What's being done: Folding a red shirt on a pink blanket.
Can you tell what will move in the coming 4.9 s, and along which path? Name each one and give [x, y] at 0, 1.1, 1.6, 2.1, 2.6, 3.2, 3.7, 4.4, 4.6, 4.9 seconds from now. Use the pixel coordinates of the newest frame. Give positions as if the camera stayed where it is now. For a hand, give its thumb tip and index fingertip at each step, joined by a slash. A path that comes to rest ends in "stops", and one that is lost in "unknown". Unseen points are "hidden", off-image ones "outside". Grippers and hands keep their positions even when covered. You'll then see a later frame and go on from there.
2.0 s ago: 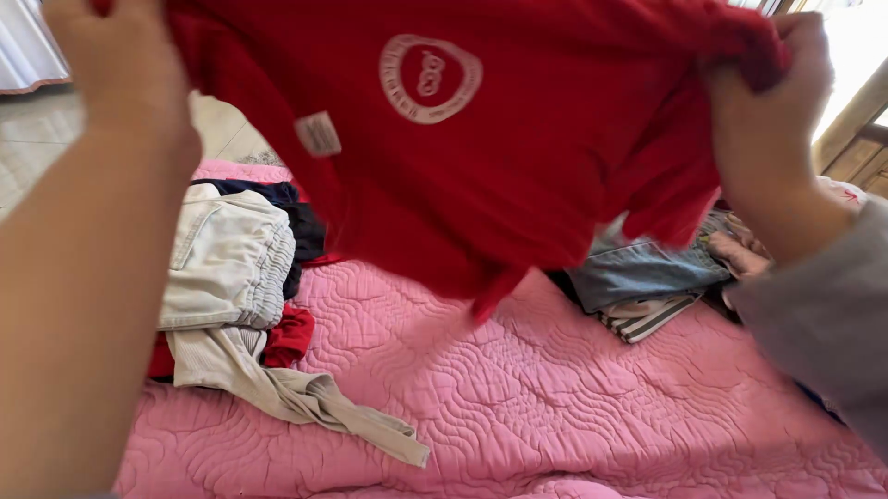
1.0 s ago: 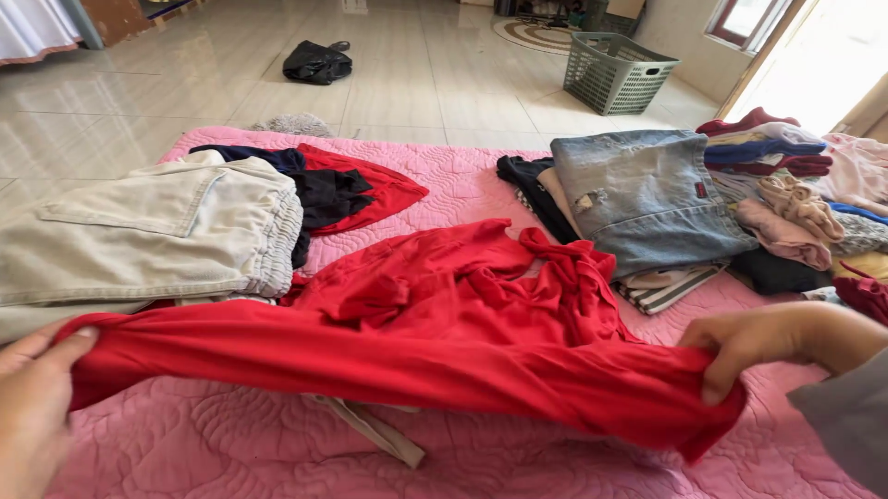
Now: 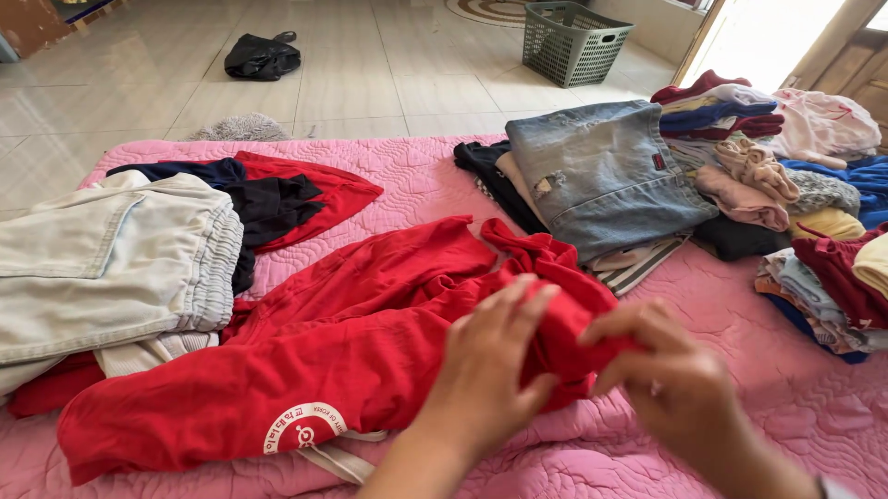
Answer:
red shirt with white logo: [395, 347] [409, 347] [407, 343] [468, 360] [411, 360] [376, 377] [371, 360] [365, 373] [365, 348] [363, 372]
left hand: [551, 376]/[548, 289] [587, 412]/[576, 333] [596, 295]/[587, 309] [515, 316]/[509, 262] [147, 400]/[84, 371] outside [98, 475]/[94, 452] [117, 472]/[119, 454] [101, 485]/[108, 446] [218, 406]/[224, 382]
right hand: [611, 359]/[602, 367] [723, 360]/[657, 315] [746, 333]/[691, 315] [764, 305]/[735, 295] [483, 369]/[477, 340] [359, 365]/[407, 343] [428, 286]/[411, 269] [441, 242]/[427, 240] [325, 442]/[306, 418] [345, 486]/[322, 446]

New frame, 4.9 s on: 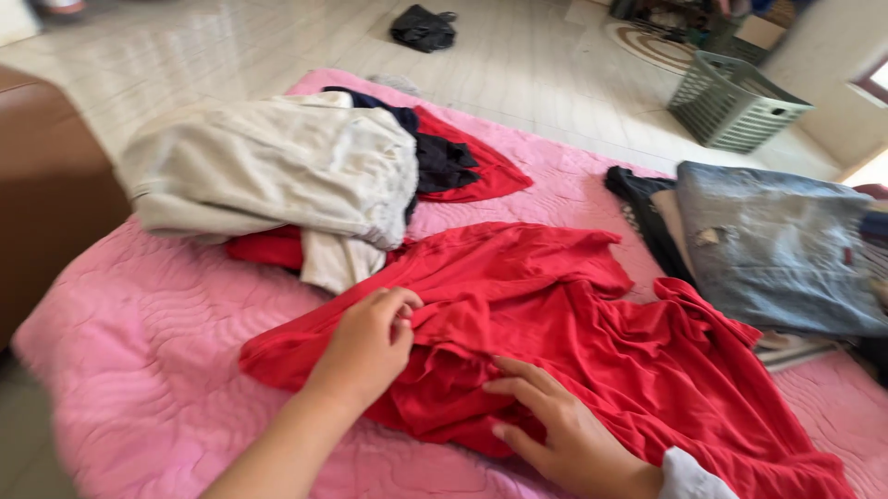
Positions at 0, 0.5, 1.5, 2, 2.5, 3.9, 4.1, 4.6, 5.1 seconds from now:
red shirt with white logo: [541, 347] [565, 359] [530, 359] [513, 340] [502, 314] [550, 366] [552, 362] [559, 363] [638, 368]
left hand: [404, 323]/[414, 305] [435, 294]/[454, 330] [433, 336]/[421, 291] [461, 375]/[475, 337] [464, 397]/[479, 368] [480, 376]/[462, 327] [499, 346]/[479, 314] [583, 306]/[594, 278] [561, 210]/[562, 203]
right hand: [499, 437]/[485, 395] [459, 357]/[450, 339] [549, 317]/[548, 307] [503, 250]/[512, 223] [446, 206]/[449, 154] [788, 353]/[797, 358] [773, 368]/[771, 390] [881, 371]/[867, 353] outside

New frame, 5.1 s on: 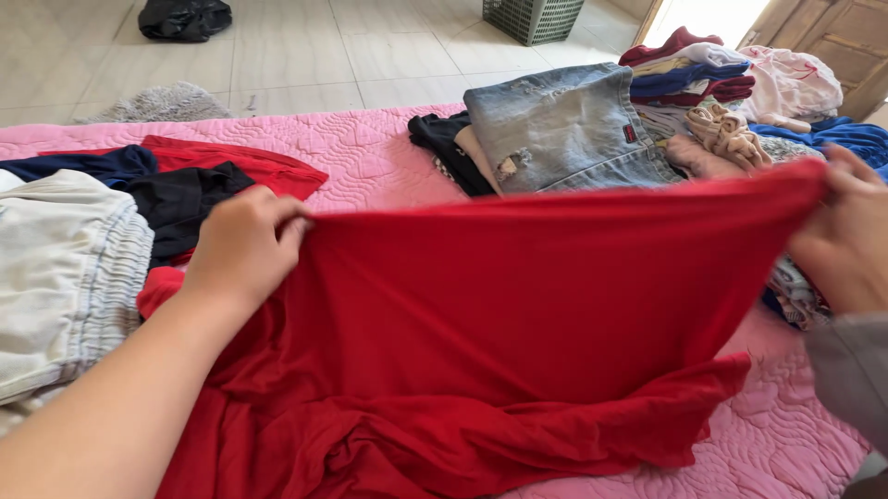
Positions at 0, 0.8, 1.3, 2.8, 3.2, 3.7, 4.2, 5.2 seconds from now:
red shirt with white logo: [458, 353] [407, 358] [411, 357] [398, 401] [361, 405] [306, 419] [311, 406] [335, 420]
left hand: [302, 221]/[303, 211] [418, 457]/[445, 403] [414, 465]/[407, 414] outside outside outside outside [169, 475]/[198, 474]
right hand: [833, 161]/[835, 141] [657, 403]/[651, 402] [745, 298]/[742, 314] [465, 388]/[453, 369] outside [285, 238]/[284, 252] [323, 185]/[311, 192] outside/[229, 465]

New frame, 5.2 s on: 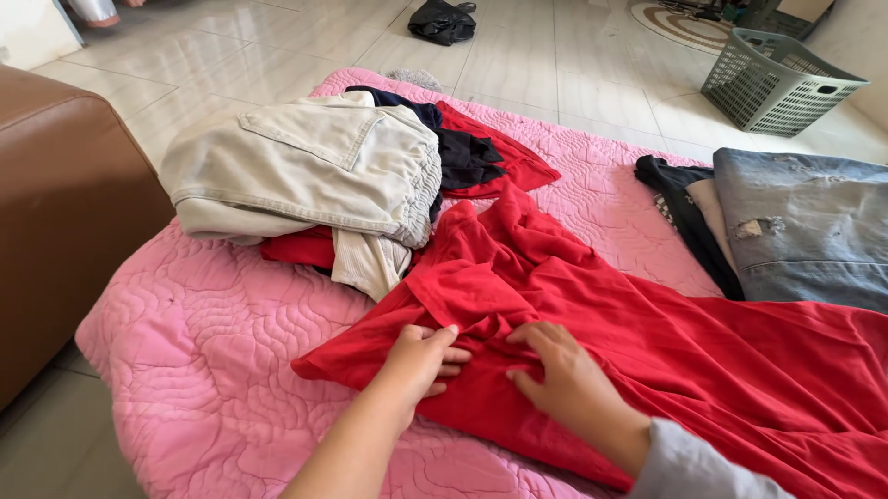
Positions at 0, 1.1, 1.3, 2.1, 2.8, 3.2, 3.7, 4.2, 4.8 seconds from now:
red shirt with white logo: [590, 353] [594, 362] [601, 365] [611, 361] [569, 330] [598, 333] [620, 373] [623, 394] [599, 386]
left hand: [451, 327]/[452, 340] [504, 341]/[490, 271] [491, 328]/[489, 300] [475, 289]/[478, 271] [522, 394]/[502, 293] [509, 360]/[490, 304] [486, 275]/[481, 306] [443, 351]/[446, 361] [368, 317]/[383, 297]
right hand: [513, 374]/[508, 341] [608, 296]/[614, 284] [630, 311]/[609, 270] [578, 326]/[564, 304] [566, 222]/[572, 232] [582, 366]/[602, 363] [577, 391]/[601, 389] [684, 367]/[675, 347] [818, 329]/[787, 348]

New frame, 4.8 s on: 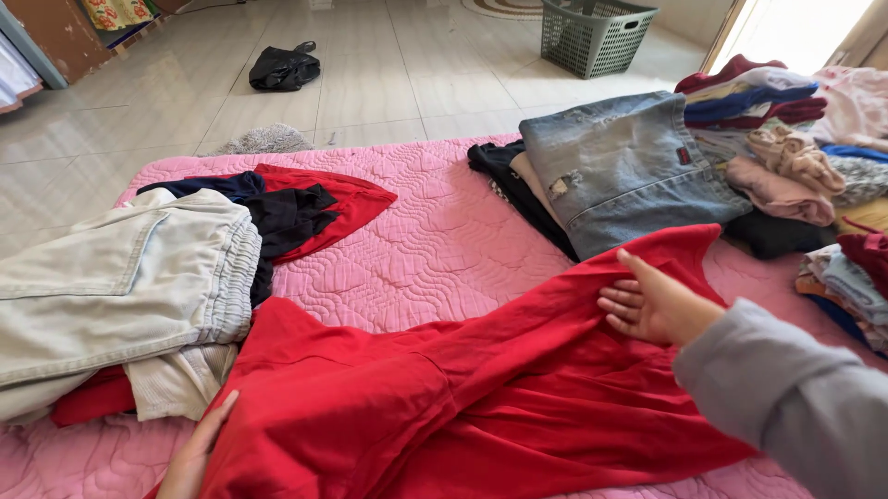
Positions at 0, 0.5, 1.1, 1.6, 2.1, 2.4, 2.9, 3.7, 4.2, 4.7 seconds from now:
red shirt with white logo: [472, 388] [483, 399] [482, 403] [488, 405] [485, 420] [489, 419] [481, 415] [489, 414] [479, 404] [467, 410]
left hand: [230, 422]/[245, 392] [227, 445]/[236, 406] [191, 444]/[232, 438] [238, 419]/[217, 428] [234, 374]/[242, 389] [265, 386]/[260, 401] [278, 367]/[240, 372] [243, 381]/[258, 368] [282, 338]/[263, 332] [299, 326]/[290, 334]
right hand: [623, 257]/[613, 281] [731, 269]/[715, 285] [808, 269]/[831, 265] [761, 331]/[793, 324] [767, 309]/[798, 329] [749, 314]/[771, 345] [764, 297]/[768, 307] [730, 290]/[740, 271] outside/[335, 491] outside/[350, 495]

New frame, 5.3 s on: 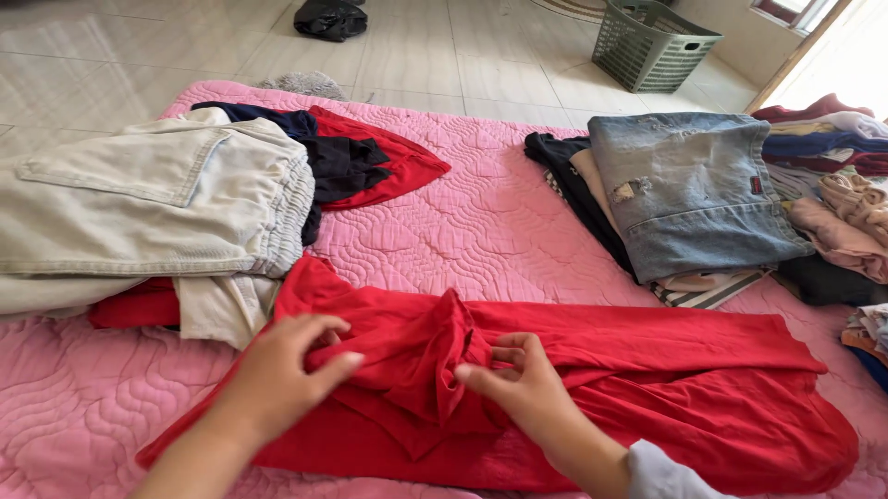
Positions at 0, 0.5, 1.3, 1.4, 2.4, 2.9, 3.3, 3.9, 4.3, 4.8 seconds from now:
left hand: [343, 354]/[334, 327] [340, 333]/[333, 339] [340, 363]/[346, 334] [342, 363]/[351, 333] [364, 363]/[385, 355] [359, 361]/[369, 313] [357, 365]/[382, 345] [322, 373]/[314, 345] [319, 382]/[317, 390] [270, 362]/[283, 369]
right hand: [471, 359]/[489, 350] [463, 397]/[476, 375] [496, 351]/[510, 357] [496, 347]/[509, 347] [483, 373]/[458, 340] [487, 354]/[488, 306] [488, 374]/[466, 325] [486, 392]/[512, 419] [466, 416]/[490, 417] [516, 408]/[513, 412]

